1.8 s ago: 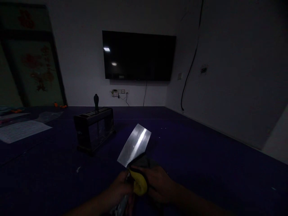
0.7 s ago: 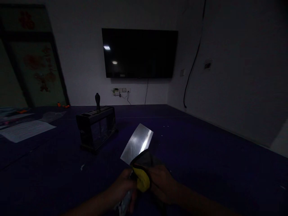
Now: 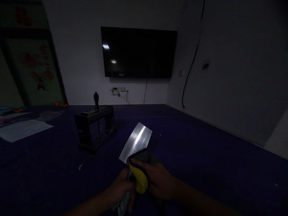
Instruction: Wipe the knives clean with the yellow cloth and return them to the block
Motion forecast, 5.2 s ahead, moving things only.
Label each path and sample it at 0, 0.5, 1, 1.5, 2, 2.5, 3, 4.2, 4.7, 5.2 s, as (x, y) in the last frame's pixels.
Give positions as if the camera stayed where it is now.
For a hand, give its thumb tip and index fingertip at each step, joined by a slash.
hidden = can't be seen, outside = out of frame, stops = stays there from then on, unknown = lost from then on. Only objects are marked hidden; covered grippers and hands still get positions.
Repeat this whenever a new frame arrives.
steel cleaver with patterned handle: (133, 154) (132, 154) (132, 156) (131, 155) (133, 157) (133, 157) (136, 158) stops
yellow and gray cloth: (141, 172) (140, 175) (145, 161) (142, 174) (148, 156) (146, 165) (151, 154) (153, 149) (155, 146) (149, 154)
left hand: (137, 187)/(142, 177) (139, 187)/(140, 176) (141, 184)/(139, 178) (139, 185)/(139, 178) (142, 186)/(138, 183) (141, 187)/(140, 179) (140, 192)/(137, 186) stops
right hand: (143, 189)/(132, 163) (146, 191)/(131, 164) (151, 174)/(140, 149) (147, 184)/(136, 160) (153, 167)/(147, 145) (151, 173)/(144, 153) (155, 163)/(151, 142) (158, 159)/(154, 140) (157, 155)/(156, 138) (156, 165)/(149, 145)

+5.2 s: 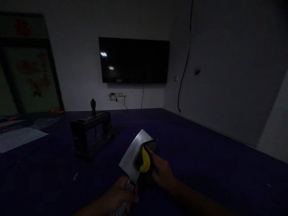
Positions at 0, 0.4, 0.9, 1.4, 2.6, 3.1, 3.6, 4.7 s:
steel cleaver with patterned handle: (132, 164) (136, 158) (137, 156) (132, 161) (139, 153) (130, 162) (143, 148) (146, 145)
yellow and gray cloth: (146, 160) (138, 184) (138, 184) (140, 174) (136, 180) (139, 169) (136, 179) (139, 172)
left hand: (136, 200)/(135, 193) (134, 203)/(140, 192) (139, 202)/(145, 191) (138, 205)/(140, 194) (141, 206)/(142, 190) (139, 207)/(139, 200) (144, 206)/(146, 189) (142, 208)/(144, 194)
right hand: (153, 171)/(145, 150) (148, 196)/(131, 181) (151, 196)/(130, 180) (152, 187)/(134, 167) (150, 194)/(129, 175) (151, 184)/(132, 163) (150, 194)/(128, 173) (151, 185)/(132, 164)

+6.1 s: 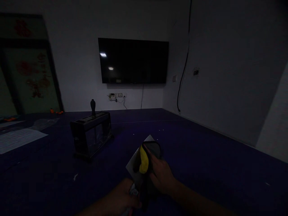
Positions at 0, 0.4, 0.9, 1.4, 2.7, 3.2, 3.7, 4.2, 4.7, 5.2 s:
yellow and gray cloth: (145, 160) (143, 167) (149, 155) (149, 155) (151, 151) (147, 155) (152, 150) (151, 152) (153, 150) (154, 148)
left hand: (140, 207)/(139, 201) (140, 208)/(141, 204) (139, 208)/(138, 201) (137, 204)/(137, 198) (132, 201)/(133, 193) (132, 200)/(132, 193) (132, 199)/(131, 194) (132, 200)/(132, 192) (132, 204)/(131, 195) (133, 204)/(133, 195)
right hand: (151, 174)/(142, 150) (152, 184)/(137, 160) (153, 167)/(147, 145) (153, 165)/(147, 145) (154, 159)/(150, 143) (152, 166)/(146, 146) (154, 158)/(151, 143) (154, 160)/(149, 144) (155, 159)/(152, 143) (156, 155)/(153, 143)

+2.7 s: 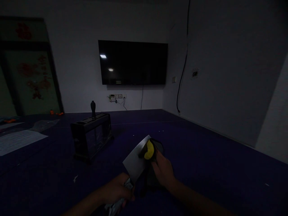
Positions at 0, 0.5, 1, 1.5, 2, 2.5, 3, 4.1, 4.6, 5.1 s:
steel cleaver with patterned handle: (135, 165) (134, 165) (135, 165) (135, 165) (137, 169) (137, 169) (136, 167) (133, 164) (131, 162) (130, 156)
yellow and gray cloth: (151, 152) (147, 156) (152, 151) (151, 153) (153, 151) (154, 149) (154, 149) (150, 152) (140, 167) (137, 178)
left hand: (132, 202)/(133, 194) (132, 201)/(133, 194) (132, 200)/(131, 195) (133, 201)/(132, 193) (132, 206)/(132, 197) (133, 205)/(133, 196) (133, 203)/(133, 194) (131, 198)/(131, 192) (132, 199)/(133, 194) (130, 192)/(134, 187)
right hand: (153, 160)/(150, 144) (152, 167)/(145, 147) (154, 159)/(150, 144) (154, 161)/(149, 145) (155, 160)/(152, 144) (156, 156)/(153, 144) (154, 157)/(151, 145) (153, 160)/(149, 145) (150, 183)/(134, 162) (150, 196)/(128, 175)

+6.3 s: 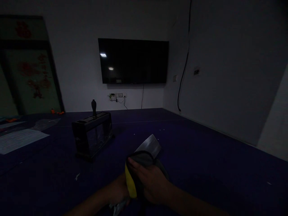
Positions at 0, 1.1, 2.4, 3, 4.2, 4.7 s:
steel cleaver with patterned handle: (145, 148) (131, 153) (130, 154) (131, 155) (133, 163) (130, 156)
yellow and gray cloth: (135, 176) (138, 171) (138, 168) (140, 165) (142, 161) (142, 162)
left hand: (139, 190)/(142, 188) (131, 186)/(135, 183) (132, 184)/(134, 182) (132, 188)/(133, 185) (134, 199)/(133, 195) (132, 184)/(132, 183)
right hand: (148, 192)/(126, 166) (150, 188)/(131, 166) (147, 182)/(133, 162) (148, 179)/(138, 160) (149, 177)/(138, 154) (148, 176)/(138, 157)

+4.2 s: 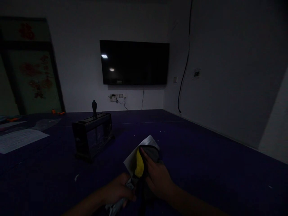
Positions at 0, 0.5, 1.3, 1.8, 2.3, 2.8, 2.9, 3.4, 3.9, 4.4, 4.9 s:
steel cleaver with patterned handle: (132, 164) (130, 157) (134, 165) (134, 170) (135, 165) (131, 160) (131, 160) (135, 164) (137, 170) stops
yellow and gray cloth: (142, 162) (141, 163) (145, 159) (147, 158) (148, 156) (146, 157) (147, 156) (150, 154) (152, 153) (154, 151) (154, 150)
left hand: (134, 201)/(132, 197) (132, 185)/(131, 185) (133, 201)/(131, 195) (133, 207)/(133, 200) (133, 203)/(133, 195) (132, 190)/(132, 184) (132, 190)/(132, 184) (133, 200)/(133, 193) (133, 208)/(136, 198) (132, 209)/(131, 200) (133, 206)/(135, 195)
right hand: (149, 178)/(138, 155) (148, 177)/(138, 158) (150, 174)/(142, 154) (151, 172)/(145, 148) (150, 167)/(146, 152) (149, 168)/(145, 152) (150, 167)/(145, 152) (152, 165)/(148, 150) (153, 165)/(149, 150) (154, 161)/(151, 149) (155, 159)/(151, 148)

